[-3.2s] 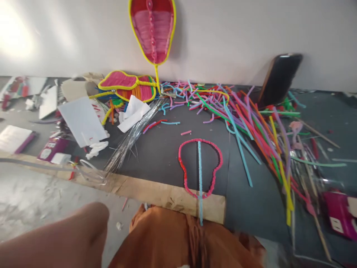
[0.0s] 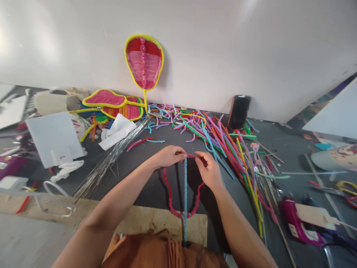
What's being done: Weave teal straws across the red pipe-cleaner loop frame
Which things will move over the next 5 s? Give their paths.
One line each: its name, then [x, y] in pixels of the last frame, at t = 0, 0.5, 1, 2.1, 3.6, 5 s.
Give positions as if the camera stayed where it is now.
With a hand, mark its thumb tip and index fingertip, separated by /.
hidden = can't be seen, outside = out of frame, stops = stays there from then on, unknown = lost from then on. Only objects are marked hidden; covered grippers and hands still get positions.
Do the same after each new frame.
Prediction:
red pipe-cleaner loop frame with blue stem: [185, 185] [181, 180] [183, 176] [185, 173] [187, 173] [180, 175]
left hand: [187, 156]/[187, 159] [183, 151]/[181, 155] [183, 146]/[181, 151] [183, 210]/[189, 187] [179, 205]/[186, 188] [180, 199]/[185, 183]
right hand: [198, 158]/[194, 154] [204, 155]/[198, 157] [200, 158]/[197, 159] [201, 172]/[194, 170] [196, 137]/[191, 134] [197, 192]/[192, 182]

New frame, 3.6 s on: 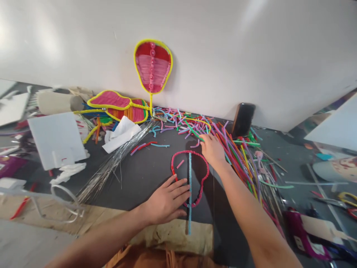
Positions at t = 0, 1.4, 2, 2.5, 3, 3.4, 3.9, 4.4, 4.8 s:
left hand: [185, 213]/[192, 195] [186, 207]/[191, 190] [187, 219]/[195, 196] [186, 219]/[194, 198] [183, 214]/[192, 194] [169, 206]/[174, 193] [176, 206]/[178, 193] stops
right hand: [201, 143]/[197, 139] [203, 200]/[198, 189] [205, 194]/[197, 182] [208, 195]/[195, 183] [207, 200]/[193, 189] [202, 210]/[192, 199] [203, 211]/[196, 199] [193, 216]/[189, 206] [187, 222]/[184, 211]

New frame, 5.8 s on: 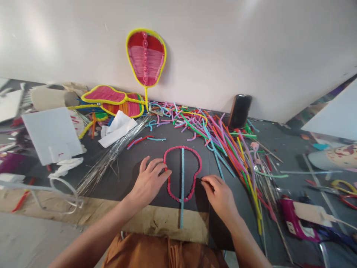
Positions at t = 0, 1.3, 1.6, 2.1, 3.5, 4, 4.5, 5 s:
left hand: [164, 174]/[171, 173] [187, 196]/[193, 190] [187, 197]/[195, 191] [187, 198]/[194, 187] [182, 202]/[180, 199] [181, 199]/[177, 200] [181, 198]/[188, 194] [181, 199]/[188, 193]
right hand: [204, 181]/[202, 181] [201, 178]/[193, 176] [200, 177]/[196, 177] [201, 178]/[194, 177] [193, 201]/[188, 197] stops

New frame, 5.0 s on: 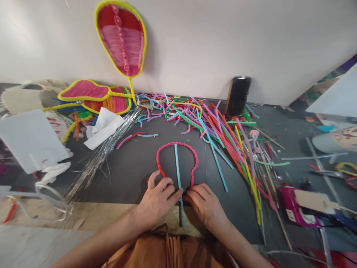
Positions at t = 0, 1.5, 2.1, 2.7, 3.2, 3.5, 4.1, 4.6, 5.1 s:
red pipe-cleaner loop frame with blue stem: [178, 170] [178, 171] [178, 172] [179, 178] stops
left hand: [176, 197]/[183, 190] [188, 211]/[192, 194] [189, 212]/[192, 193] [146, 173]/[156, 165] [147, 173]/[154, 165] [150, 173]/[155, 162] [152, 179]/[157, 167] [161, 182]/[162, 163] [161, 183]/[165, 167]
right hand: [187, 197]/[185, 195] [198, 178]/[189, 179] [199, 185]/[190, 184] [207, 192]/[193, 183] [201, 196]/[188, 185] [214, 175]/[209, 173] [231, 140]/[229, 141] [227, 138]/[227, 139] [237, 136]/[233, 136]

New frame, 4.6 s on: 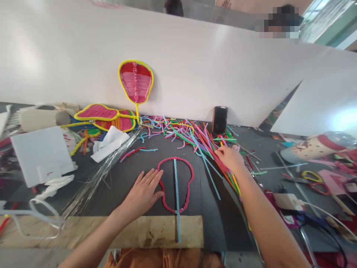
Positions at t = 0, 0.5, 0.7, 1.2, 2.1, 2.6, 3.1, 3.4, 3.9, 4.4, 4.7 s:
long green pipe cleaner: [189, 140] [189, 140] [189, 140] [212, 148] [197, 150] [202, 153] [202, 149] [203, 149] [199, 163] [188, 178] [191, 179]
left hand: [162, 191]/[163, 174] [162, 193]/[165, 177] [158, 190]/[164, 176] [151, 151]/[151, 152] [152, 133]/[150, 131] [146, 139]/[141, 138] [168, 129]/[167, 127] [169, 140]/[167, 140] [187, 154]/[190, 147] [178, 170]/[181, 164] [192, 180]/[191, 181]
right hand: [216, 152]/[217, 153] [223, 149]/[221, 150] [233, 148]/[229, 148] [225, 164]/[223, 161] [214, 170]/[212, 166] [216, 170]/[213, 166] [217, 168]/[215, 164] [217, 167]/[215, 164] [208, 171]/[203, 168] [196, 176]/[193, 176] [192, 180]/[190, 183]

